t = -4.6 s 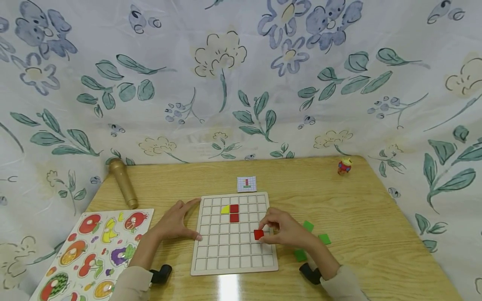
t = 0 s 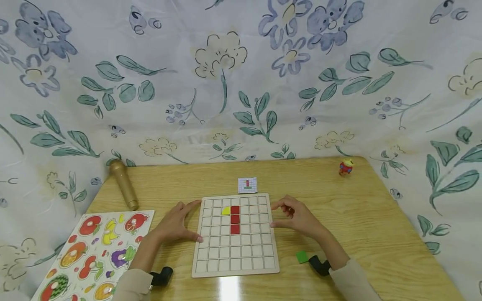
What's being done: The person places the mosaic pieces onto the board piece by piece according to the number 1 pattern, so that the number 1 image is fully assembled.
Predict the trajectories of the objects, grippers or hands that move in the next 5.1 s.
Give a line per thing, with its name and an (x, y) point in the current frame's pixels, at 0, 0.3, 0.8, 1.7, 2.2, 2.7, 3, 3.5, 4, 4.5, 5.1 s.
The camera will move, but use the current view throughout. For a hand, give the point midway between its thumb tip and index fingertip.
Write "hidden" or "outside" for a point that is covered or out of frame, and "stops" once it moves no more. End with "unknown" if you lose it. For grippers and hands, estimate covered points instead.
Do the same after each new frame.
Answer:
green square tile: hidden hidden hidden (309, 226) (308, 227) (303, 224) (299, 225) (288, 223) (273, 224) (258, 226) (243, 229)
right hand: (267, 218) (277, 218) (286, 220) (301, 228) (301, 229) (296, 227) (292, 227) (281, 226) (266, 228) (252, 229) (236, 232)

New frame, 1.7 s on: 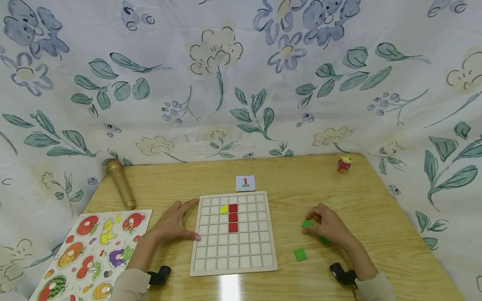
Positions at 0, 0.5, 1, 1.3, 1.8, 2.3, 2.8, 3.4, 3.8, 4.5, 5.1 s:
green square tile: (307, 224) (306, 224) (301, 222) (297, 222) (286, 221) (271, 222) (256, 224) (240, 227) (233, 229) (223, 233) (223, 237)
right hand: (299, 226) (299, 227) (294, 225) (290, 225) (279, 224) (264, 226) (249, 227) (233, 231) (226, 234) (216, 237) (217, 240)

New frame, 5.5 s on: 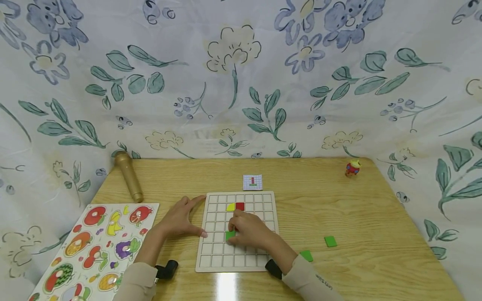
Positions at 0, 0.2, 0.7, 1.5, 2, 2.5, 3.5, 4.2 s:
right hand: (224, 239) (224, 240) (222, 238) (236, 236) (261, 235) (286, 240) (298, 253) (304, 253)

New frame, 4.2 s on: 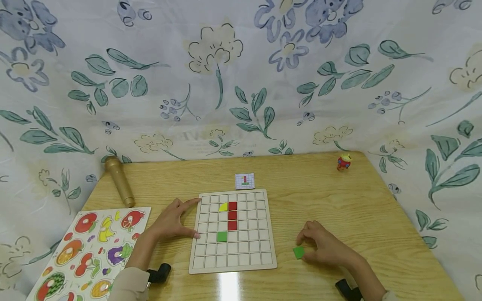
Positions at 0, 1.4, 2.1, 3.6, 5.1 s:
green square tile: (299, 252) (289, 243) (281, 243) (260, 242) (231, 235)
right hand: (294, 254) (285, 247) (277, 247) (255, 246) (228, 238)

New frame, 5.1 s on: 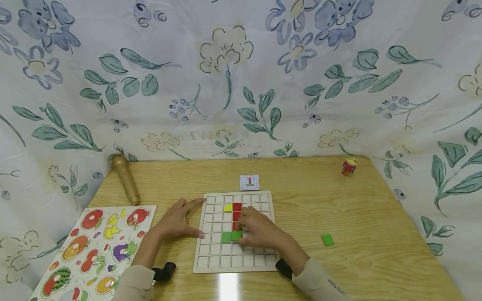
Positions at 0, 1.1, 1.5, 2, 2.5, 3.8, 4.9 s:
right hand: (233, 238) (232, 238) (238, 239) (251, 236) (279, 230) (320, 233) (324, 239)

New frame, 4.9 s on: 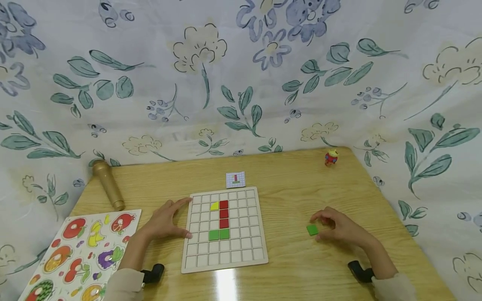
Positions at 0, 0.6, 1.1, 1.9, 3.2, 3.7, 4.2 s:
green square tile: (312, 229) (313, 229) (310, 230) (287, 223) (246, 227) (236, 229) (233, 231)
right hand: (308, 229) (309, 231) (306, 233) (284, 226) (243, 231) (233, 234) (229, 235)

